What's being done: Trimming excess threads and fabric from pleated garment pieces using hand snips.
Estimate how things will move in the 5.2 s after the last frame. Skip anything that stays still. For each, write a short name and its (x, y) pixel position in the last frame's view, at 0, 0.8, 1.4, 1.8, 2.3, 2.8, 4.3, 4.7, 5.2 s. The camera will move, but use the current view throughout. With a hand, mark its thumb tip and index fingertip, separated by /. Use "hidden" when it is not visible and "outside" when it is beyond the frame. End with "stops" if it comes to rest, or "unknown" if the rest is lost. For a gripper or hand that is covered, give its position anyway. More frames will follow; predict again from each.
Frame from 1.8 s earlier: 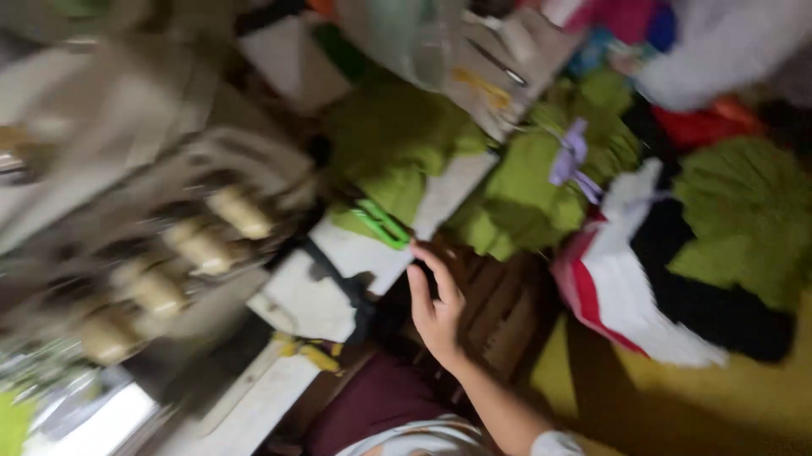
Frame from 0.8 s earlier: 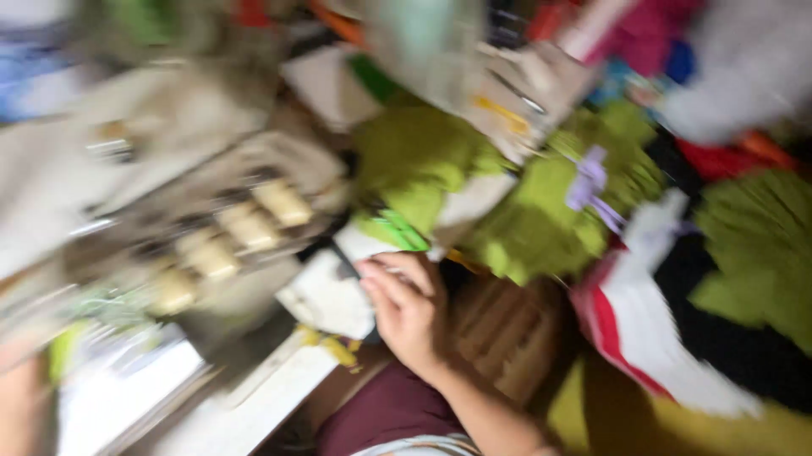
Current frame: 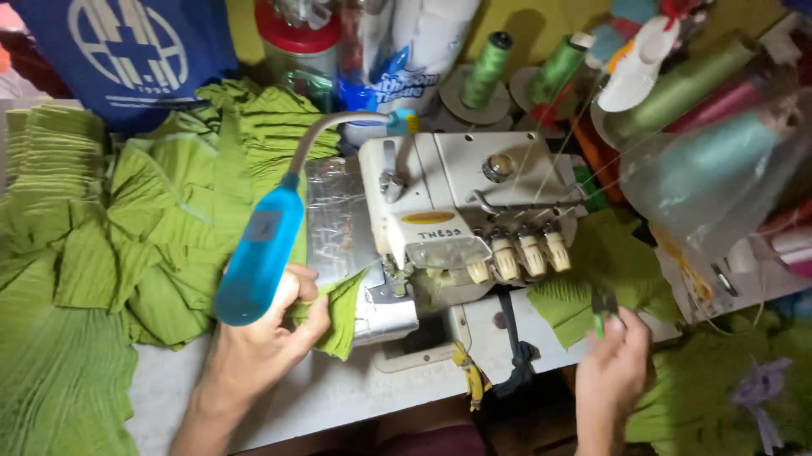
green thread snips: (600, 312) (481, 421) (594, 401) (549, 379) outside outside outside (371, 455) outside
green pleated fabric piece: (335, 314) (405, 425) (433, 370) (423, 364) outside outside outside outside outside
green pleated fabric piece: hidden hidden hidden hidden (290, 370) (197, 389) (252, 393) (255, 392) outside
left hand: (318, 300)/(306, 312) (382, 421)/(377, 416) (330, 328)/(307, 327) (365, 353)/(354, 340) outside outside (364, 450)/(354, 449) outside outside
right hand: (609, 326)/(611, 310) (445, 389)/(425, 352) (552, 373)/(548, 364) (516, 357)/(512, 354) outside outside outside outside outside

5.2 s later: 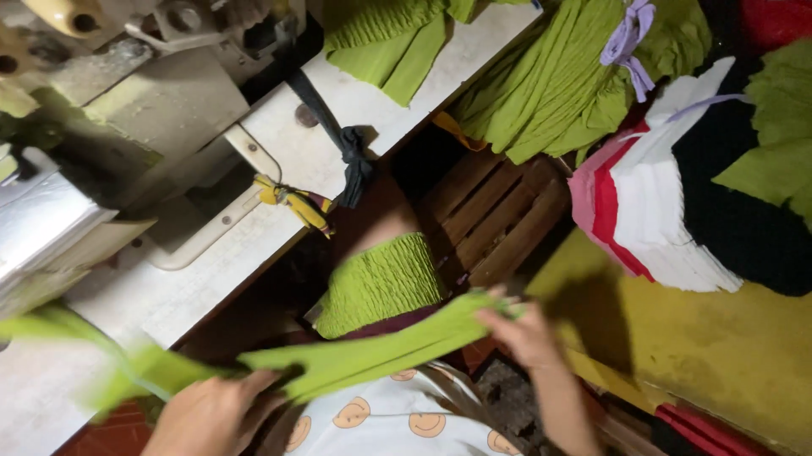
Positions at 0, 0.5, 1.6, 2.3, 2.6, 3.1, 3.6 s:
green thread snips: (510, 305) (509, 238) (283, 334) (431, 293) (474, 281) (540, 262) (443, 265)
green pleated fabric piece: (349, 357) (389, 280) (361, 278) (377, 283) (377, 283) (377, 283) hidden
green pleated fabric piece: hidden (57, 365) (54, 374) (413, 422) (430, 383) (396, 289) (360, 288)
green pleated fabric piece: hidden hidden hidden hidden (13, 407) (80, 358) (91, 357)
left hand: (288, 405)/(281, 383) (289, 307)/(284, 295) (269, 353)/(244, 363) (268, 421)/(234, 379) (215, 431)/(162, 446) (273, 328)/(258, 324) (223, 362)/(235, 352)
right hand: (478, 314)/(478, 318) (490, 241)/(500, 253) (286, 344)/(305, 333) (642, 353)/(634, 362) (686, 320)/(677, 328) (518, 256)/(537, 272) (432, 266)/(439, 252)

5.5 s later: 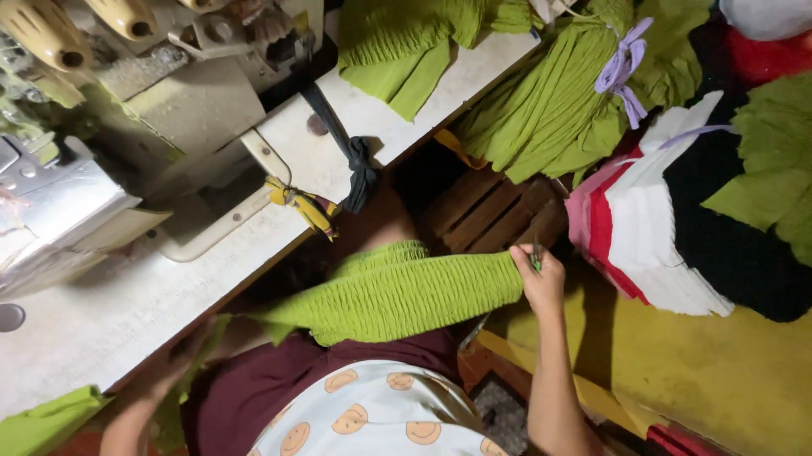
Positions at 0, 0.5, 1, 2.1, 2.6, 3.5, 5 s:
green thread snips: (535, 257) (501, 255) (282, 328) (512, 262) (369, 296) (533, 309) (291, 313)
green pleated fabric piece: (396, 298) (381, 294) (363, 293) hidden hidden hidden hidden
green pleated fabric piece: (51, 418) (110, 421) outside (394, 291) (358, 294) (372, 290) hidden
green pleated fabric piece: hidden hidden hidden (40, 410) (25, 389) (389, 354) (375, 297)
left hand: (157, 357)/(210, 331) (234, 328)/(243, 319) (254, 330)/(262, 340) (280, 320)/(272, 313) (247, 335)/(251, 327) (286, 386)/(268, 364) (248, 358)/(247, 342)
right hand: (514, 251)/(513, 254) (482, 252)/(492, 250) (282, 336)/(296, 324) (492, 257)/(503, 266) (353, 303)/(356, 288) (498, 316)/(501, 297) (289, 324)/(307, 317)

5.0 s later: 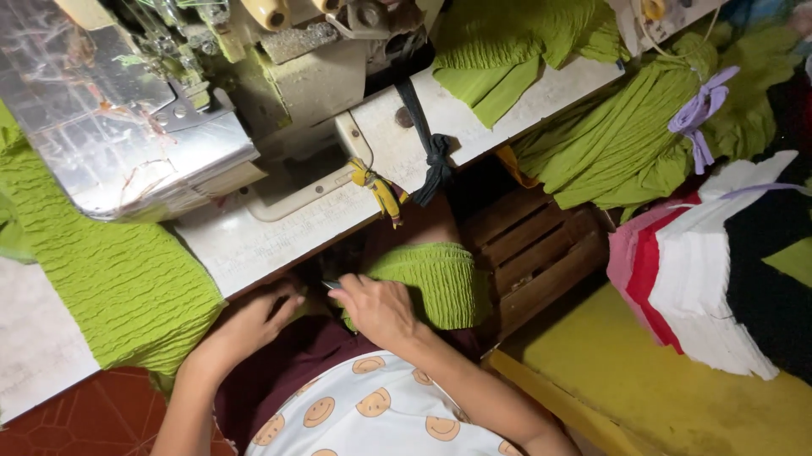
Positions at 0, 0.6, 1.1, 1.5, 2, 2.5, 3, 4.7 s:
green thread snips: (334, 286) (572, 364) (537, 290) (368, 294) (341, 287) (393, 307) (361, 303) (557, 279)
green pleated fabric piece: (127, 291) (416, 367) (413, 297) (406, 283) (416, 283) (425, 277) (414, 279) hidden
green pleated fabric piece: hidden (153, 312) (156, 280) (148, 283) (156, 284) (175, 284) (165, 290) (423, 298)
left hand: (287, 321)/(286, 307) (328, 350)/(311, 341) (324, 294)/(317, 277) (279, 320)/(279, 301) (284, 325)/(288, 312) (331, 352)/(310, 362) (303, 360)/(269, 373) (280, 297)/(289, 289)
right hand: (331, 296)/(347, 293) (535, 373)/(539, 348) (519, 284)/(530, 288) (366, 302)/(373, 285) (334, 300)/(343, 288) (379, 324)/(375, 292) (344, 314)/(351, 301) (537, 278)/(539, 273)

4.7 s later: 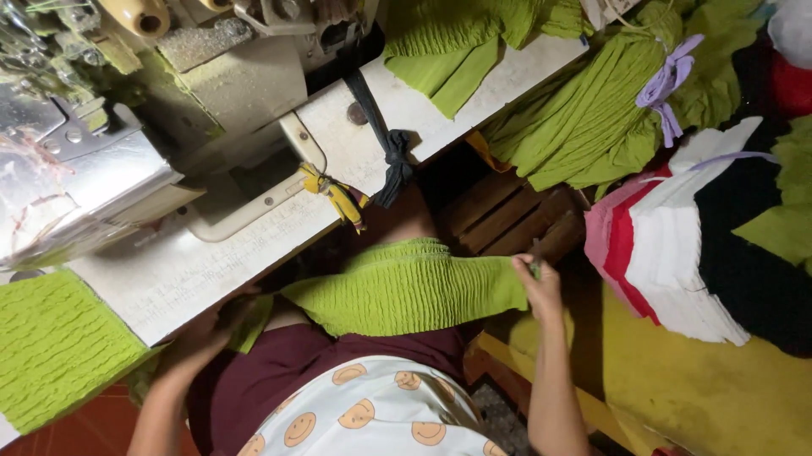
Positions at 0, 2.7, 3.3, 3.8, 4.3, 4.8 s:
green thread snips: (535, 261) (482, 252) (479, 254) (296, 304) (376, 323) (636, 306)
green pleated fabric piece: (63, 348) (384, 296) (385, 294) (389, 287) stops
green pleated fabric piece: hidden (77, 323) (73, 331) (99, 326) (138, 346) (428, 335)
left hand: (250, 307)/(260, 297) (181, 320)/(247, 299) (164, 322)/(226, 299) (262, 325)/(253, 328) (352, 339)/(348, 327) (238, 384)/(242, 398)
right hand: (516, 261)/(517, 256) (469, 255)/(462, 258) (467, 257)/(469, 253) (296, 317)/(311, 300) (352, 347)/(354, 336) (609, 293)/(603, 294)

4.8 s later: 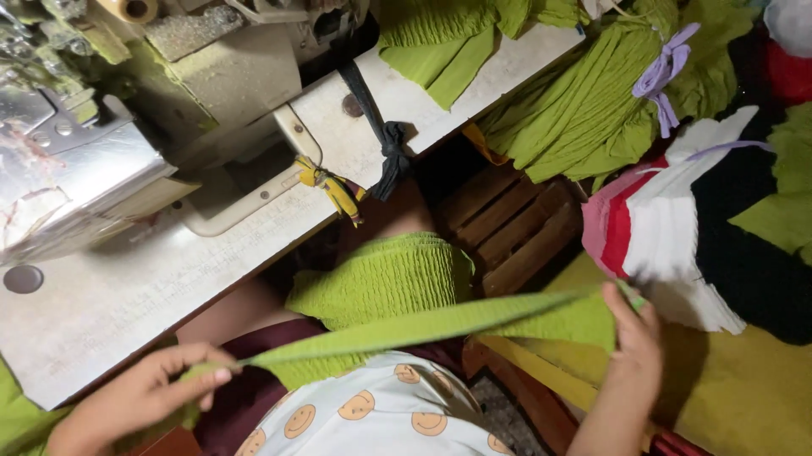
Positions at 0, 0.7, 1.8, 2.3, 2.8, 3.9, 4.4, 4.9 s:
green thread snips: (632, 298) (368, 284) (515, 285) (558, 259) (340, 300) (645, 309) (512, 258) (280, 300)
green pleated fabric piece: (425, 329) (372, 280) (373, 268) hidden hidden hidden hidden hidden
green pleated fabric piece: (25, 412) (9, 352) (372, 326) (402, 297) (381, 277) (379, 282) hidden hidden
green pleated fabric piece: hidden hidden outside (73, 320) (81, 322) (421, 342) (380, 294) (395, 285)
green pleated fabric piece: hidden hidden hidden hidden hidden (63, 336) (97, 321) (122, 313)
left hand: (234, 378)/(239, 393) (257, 302)/(268, 287) (263, 363)/(245, 365) (218, 313)/(239, 311) (254, 311)/(255, 315) (227, 411)/(227, 424) (158, 325)/(216, 300) (244, 316)/(236, 329)
right hand: (605, 285)/(599, 287) (369, 285)/(370, 274) (489, 275)/(493, 298) (537, 255)/(538, 259) (335, 304)/(347, 294) (613, 293)/(605, 301) (495, 253)/(507, 247) (277, 314)/(301, 304)

